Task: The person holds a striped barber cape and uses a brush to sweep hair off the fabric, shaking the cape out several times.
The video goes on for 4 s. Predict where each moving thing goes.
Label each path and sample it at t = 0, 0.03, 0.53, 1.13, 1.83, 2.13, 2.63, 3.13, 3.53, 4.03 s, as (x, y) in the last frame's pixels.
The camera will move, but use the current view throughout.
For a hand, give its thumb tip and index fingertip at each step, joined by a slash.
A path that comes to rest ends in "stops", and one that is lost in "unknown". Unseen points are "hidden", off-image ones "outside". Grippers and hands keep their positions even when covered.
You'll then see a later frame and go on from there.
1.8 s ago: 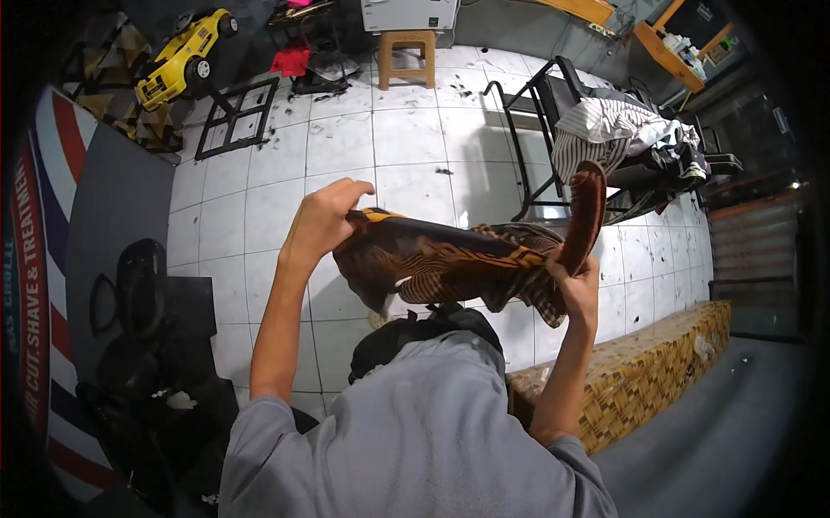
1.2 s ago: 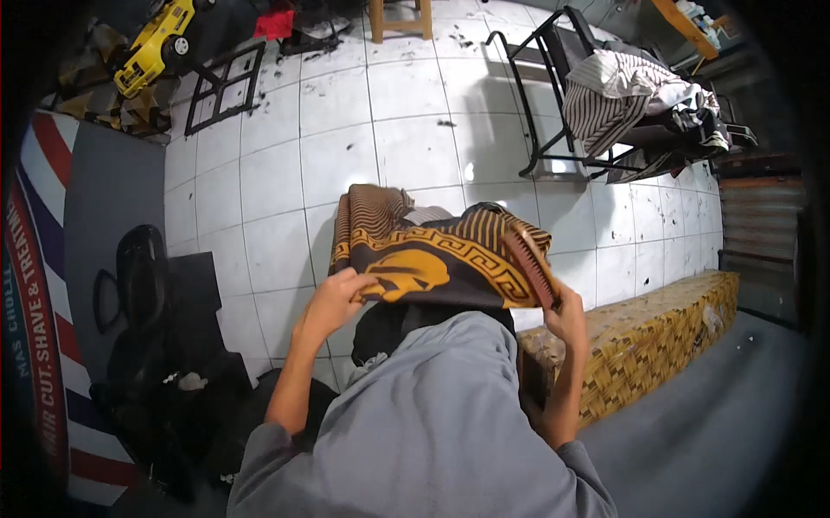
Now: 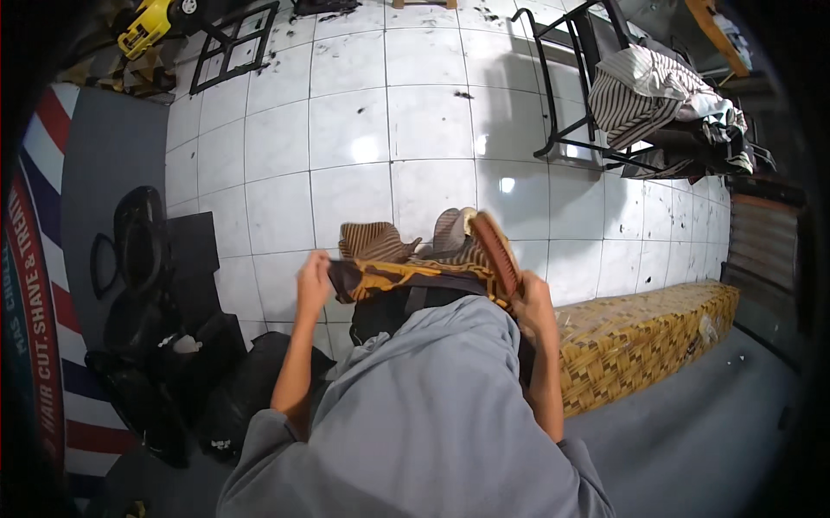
wooden hand brush: (497, 256) (503, 248) (598, 181) (609, 230) (607, 263) (600, 241) (667, 202) (585, 240) (542, 274) (673, 273)
black and gold barber cape: (415, 265) (416, 265) (432, 216) (449, 230) (458, 260) (461, 256) (463, 212) (442, 223) (445, 222) (525, 264)
left hand: (330, 266)/(330, 263) (323, 252)/(323, 248) (301, 179)/(299, 172) (352, 274)/(351, 262) (362, 305)/(364, 299) (329, 236)/(328, 232) (291, 158)/(294, 149) (310, 242)/(319, 237) (362, 292)/(370, 283) (472, 271)/(483, 249)
right hand: (514, 287)/(516, 274) (520, 277)/(521, 262) (575, 216)/(582, 199) (599, 252)/(605, 240) (591, 288)/(595, 276) (590, 272)/(594, 257) (649, 230)/(656, 214) (579, 269)/(573, 265) (543, 305)/(538, 303) (608, 311)/(600, 305)

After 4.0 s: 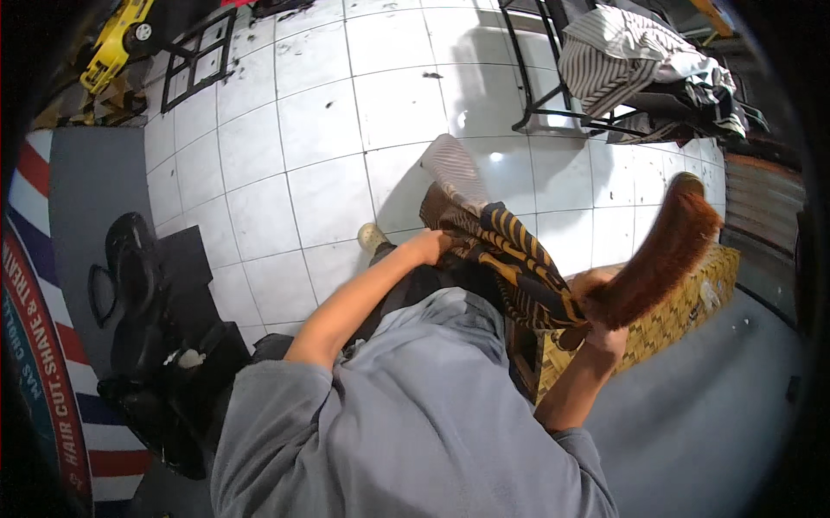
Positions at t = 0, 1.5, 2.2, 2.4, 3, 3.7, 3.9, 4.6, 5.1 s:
wooden hand brush: (655, 262) (540, 217) (344, 146) (210, 201) (191, 375) (174, 487) outside hidden hidden
black and gold barber cape: (499, 253) (427, 249) (331, 286) (282, 324) (231, 412) (196, 474) (206, 500) outside outside
left hand: (453, 260)/(462, 236) (362, 336)/(357, 321) (328, 349)/(307, 331) (296, 376)/(286, 368) (237, 447)/(219, 449) outside outside unknown
right hand: (580, 307)/(574, 298) (553, 254)/(556, 253) (350, 196)/(350, 180) (236, 243)/(256, 223) (170, 366)/(188, 365) (160, 484)/(168, 499) outside unknown

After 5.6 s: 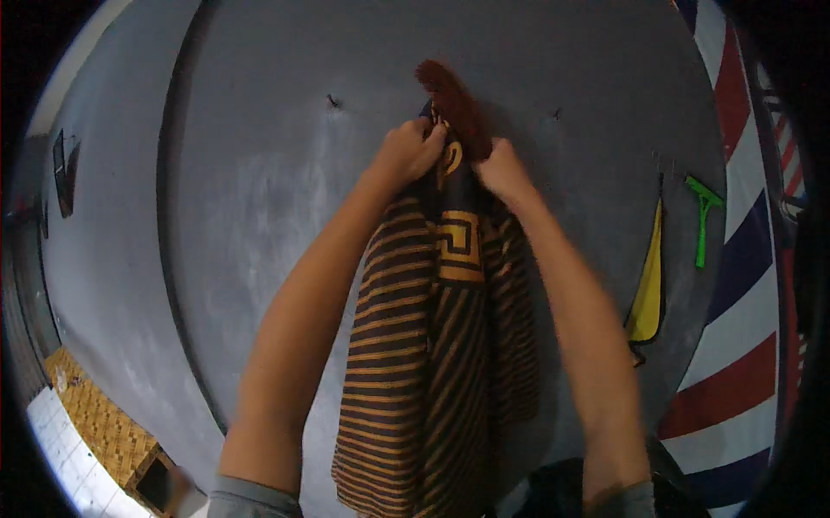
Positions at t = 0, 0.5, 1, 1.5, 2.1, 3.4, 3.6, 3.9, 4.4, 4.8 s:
wooden hand brush: (456, 111) (428, 176) (401, 298) (421, 400) (414, 517) hidden hidden hidden hidden hidden
black and gold barber cape: (438, 311) (434, 349) (434, 413) (424, 368) (432, 375) hidden hidden hidden hidden hidden
left hand: (434, 124)/(425, 127) (432, 254)/(420, 218) (429, 350)/(422, 318) (408, 449)/(405, 409) outside unknown
right hand: (460, 151)/(469, 145) (444, 229)/(443, 216) (453, 321)/(449, 291) (467, 413)/(461, 381) outside unknown

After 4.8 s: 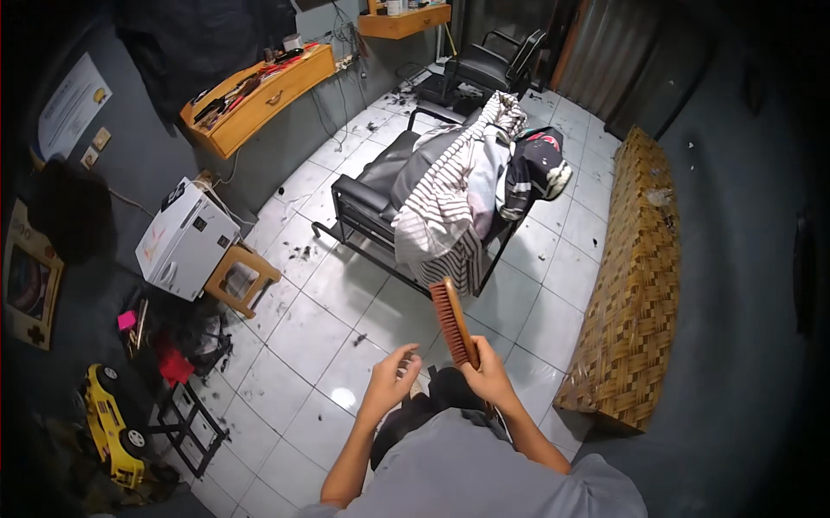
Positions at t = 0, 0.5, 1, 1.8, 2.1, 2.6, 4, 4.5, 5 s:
wooden hand brush: (454, 326) (448, 177) (491, 158) (456, 156) (410, 202) (365, 308) (376, 473) (298, 449) (329, 473)
white striped barber cape: (447, 197) (447, 197) (480, 165) (398, 194) (363, 271) (346, 308) (342, 446) (315, 454) (319, 449)
left hand: (420, 360)/(417, 345) (434, 196)/(432, 185) (477, 161)/(461, 139) (348, 209)/(364, 187) (325, 299)/(341, 281) (293, 272)/(339, 283) (324, 479)/(329, 442) (286, 453)/(290, 451) (279, 459)/(291, 442)
right hand: (464, 356)/(467, 339) (446, 199)/(451, 188) (476, 161)/(482, 167) (438, 163)/(437, 172) (377, 232)/(387, 218) (342, 345)/(351, 331) (332, 484)/(340, 478) (305, 460)/(309, 456) (330, 477)/(339, 482)

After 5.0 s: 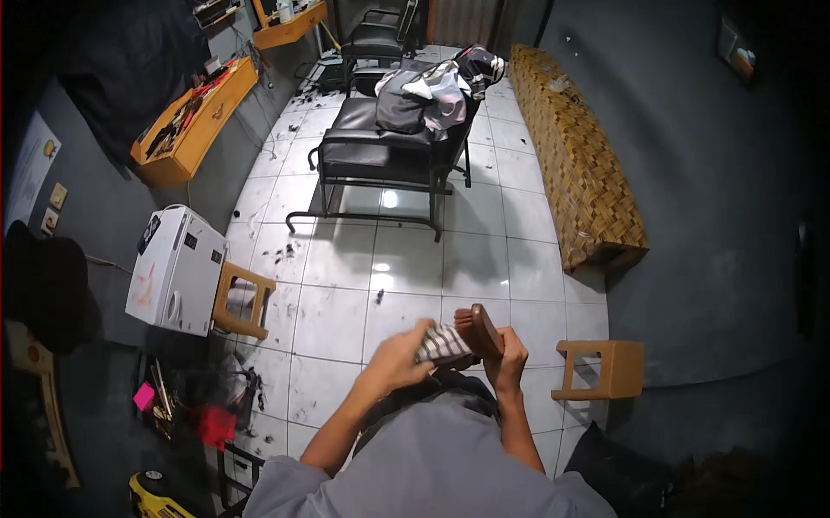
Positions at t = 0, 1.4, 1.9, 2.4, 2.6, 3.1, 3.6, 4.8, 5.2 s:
wooden hand brush: (480, 334) (584, 288) (538, 318) (492, 340) (578, 262) (487, 377) (499, 296) (441, 354) (444, 329)
white striped barber cape: (444, 344) (419, 332) (432, 342) (408, 352) (412, 331) (417, 321) (414, 337) (407, 331) (413, 343)
left hand: (428, 358)/(431, 325) (314, 307)/(309, 283) (325, 347)/(339, 321) (337, 380)/(345, 378) (304, 296)/(296, 267) (352, 415)/(355, 407) (394, 340)/(391, 346) (442, 352)/(448, 358) (475, 387)/(461, 383)
right hand: (483, 336)/(494, 335) (553, 295)/(557, 291) (537, 337)/(539, 328) (496, 360)/(502, 363) (546, 274)/(549, 265) (496, 389)/(503, 386) (480, 323)/(483, 325) (453, 378)/(450, 370) (453, 356)/(456, 346)

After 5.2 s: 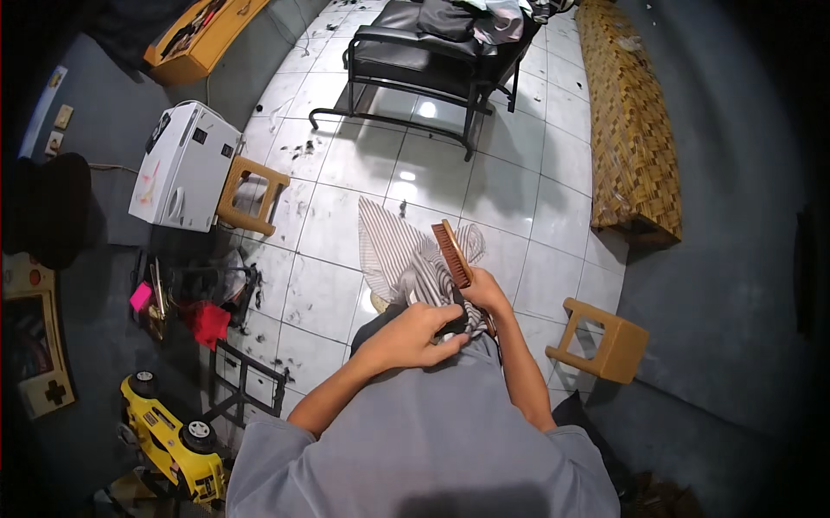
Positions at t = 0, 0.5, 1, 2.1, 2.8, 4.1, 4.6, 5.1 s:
wooden hand brush: (453, 256) (511, 210) (527, 223) (478, 278) (464, 304) (407, 174) (490, 179) (462, 287)
white striped barber cape: (412, 265) (420, 257) (434, 248) (414, 242) (346, 267) (337, 258) (409, 207) (429, 197)
left hand: (465, 336)/(451, 326) (413, 300)/(416, 276) (455, 288)/(447, 287) (417, 167)/(430, 158) (345, 195)/(350, 162) (363, 206)/(351, 147) (404, 134)/(364, 92) (397, 114)/(342, 74)
right hand: (455, 288)/(461, 278) (470, 263)/(478, 249) (481, 263)/(495, 254) (478, 287)/(482, 294) (458, 292)/(470, 299) (415, 251)/(395, 273) (511, 226)/(495, 244) (469, 270)/(471, 273)

